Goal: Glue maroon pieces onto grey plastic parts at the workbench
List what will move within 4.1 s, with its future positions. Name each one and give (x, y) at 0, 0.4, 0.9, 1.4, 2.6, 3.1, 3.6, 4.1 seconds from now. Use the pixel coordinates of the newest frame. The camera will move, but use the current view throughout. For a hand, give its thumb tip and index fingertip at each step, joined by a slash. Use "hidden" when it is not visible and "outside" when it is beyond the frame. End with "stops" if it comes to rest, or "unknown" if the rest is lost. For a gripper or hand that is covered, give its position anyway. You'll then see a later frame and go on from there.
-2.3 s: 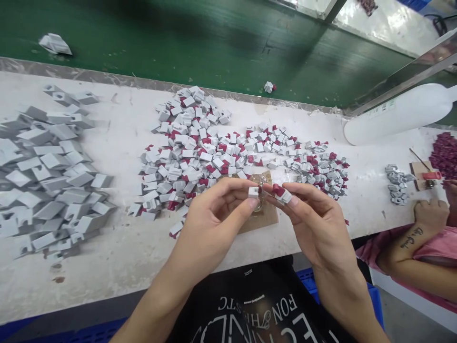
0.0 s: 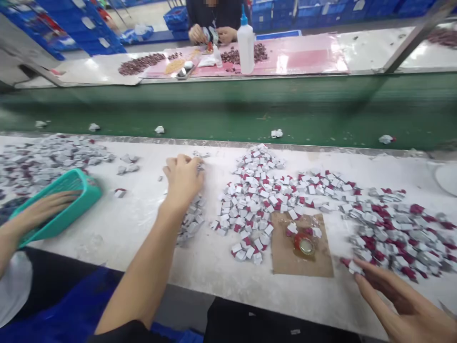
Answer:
grey plastic part: hidden (220, 195) (212, 248) (224, 249) (299, 208) (291, 134) (293, 135) (190, 120)
grey part with maroon piece: hidden (332, 250) (318, 252) (334, 253) (310, 208) (295, 134) (296, 134) (194, 115)
left hand: (203, 167)/(204, 165) (227, 198)/(223, 193) (218, 252)/(213, 242) (232, 250)/(225, 247) (310, 212)/(309, 206) (291, 136)/(293, 134) (289, 141)/(286, 136) (193, 202)/(194, 198)

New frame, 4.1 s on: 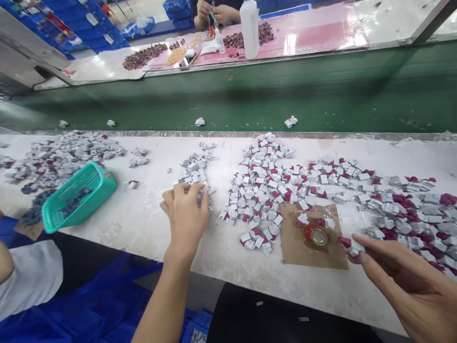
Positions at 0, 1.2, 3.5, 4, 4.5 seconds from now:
grey part with maroon piece: (351, 246) (333, 237) hidden hidden hidden
left hand: (201, 193)/(202, 189) (236, 239)/(234, 235) unknown
right hand: (359, 256)/(354, 237) (341, 244)/(333, 234) unknown

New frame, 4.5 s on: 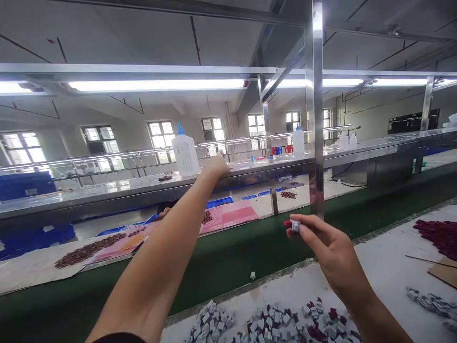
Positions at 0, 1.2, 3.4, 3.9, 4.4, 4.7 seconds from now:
crumpled white cloth: (221, 158) outside hidden hidden (267, 220) (294, 286)
grey part with maroon piece: (292, 226) hidden (338, 321) (319, 319) (323, 261) (297, 254)
left hand: (240, 161)/(233, 156) outside unknown
right hand: (298, 225)/(289, 218) outside (338, 313)/(336, 312) (327, 319)/(321, 318) (329, 261)/(319, 256) (303, 250)/(294, 248)

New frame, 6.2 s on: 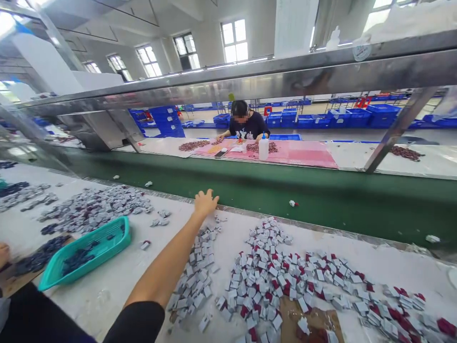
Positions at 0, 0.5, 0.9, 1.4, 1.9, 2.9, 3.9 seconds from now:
grey part with maroon piece: hidden (398, 339) (439, 310) hidden hidden hidden hidden
grey part with maroon piece: (432, 238) (432, 238) (432, 238) (432, 238) (432, 238) (357, 219) outside
left hand: (221, 192)/(214, 187) (283, 197)/(277, 190) (312, 213)/(309, 208) (368, 320)/(372, 316) (289, 234)/(288, 229) (256, 195)/(251, 186) (334, 277)/(332, 265)

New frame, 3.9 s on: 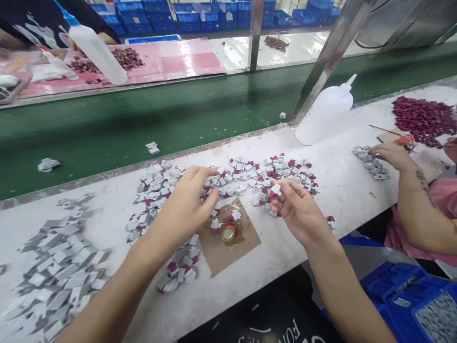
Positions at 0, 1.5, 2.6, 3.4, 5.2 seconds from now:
grey part with maroon piece: (274, 191) (228, 262) (231, 244) (241, 229) hidden
grey plastic part: hidden (163, 293) (172, 281) (230, 225) hidden
grey part with maroon piece: (283, 115) (283, 115) (283, 115) (283, 115) (181, 136)
left hand: (216, 186)/(219, 177) (143, 334)/(148, 327) (169, 304)/(159, 297) (228, 241)/(230, 230) (192, 142)/(186, 135)
right hand: (279, 179)/(275, 187) (238, 249)/(235, 241) (238, 241)/(230, 247) (241, 236)/(239, 231) (301, 149)/(301, 159)

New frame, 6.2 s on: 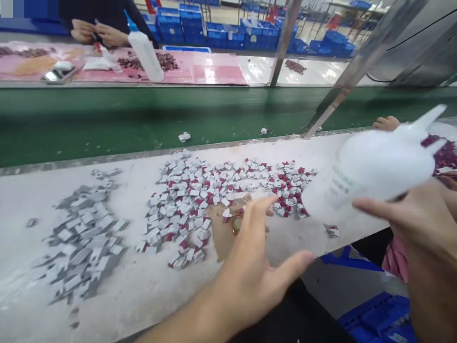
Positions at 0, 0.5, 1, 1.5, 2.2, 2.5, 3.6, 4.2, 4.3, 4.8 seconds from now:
large white squeeze bottle: (368, 173) (297, 264) (291, 258) (291, 253) stops
left hand: (309, 253)/(277, 202) (303, 301)/(282, 247) (287, 278)/(273, 240) (277, 263)/(274, 239) (275, 260)/(268, 232) (274, 258)/(270, 232) (270, 257)/(273, 241) stops
right hand: (338, 212)/(343, 186) (295, 303)/(277, 241) (289, 286)/(269, 241) (285, 281)/(277, 247) (276, 281)/(273, 249) (282, 279)/(274, 249) (284, 279)/(274, 249) (289, 275)/(282, 251) (286, 276)/(279, 250) (284, 280)/(273, 247)

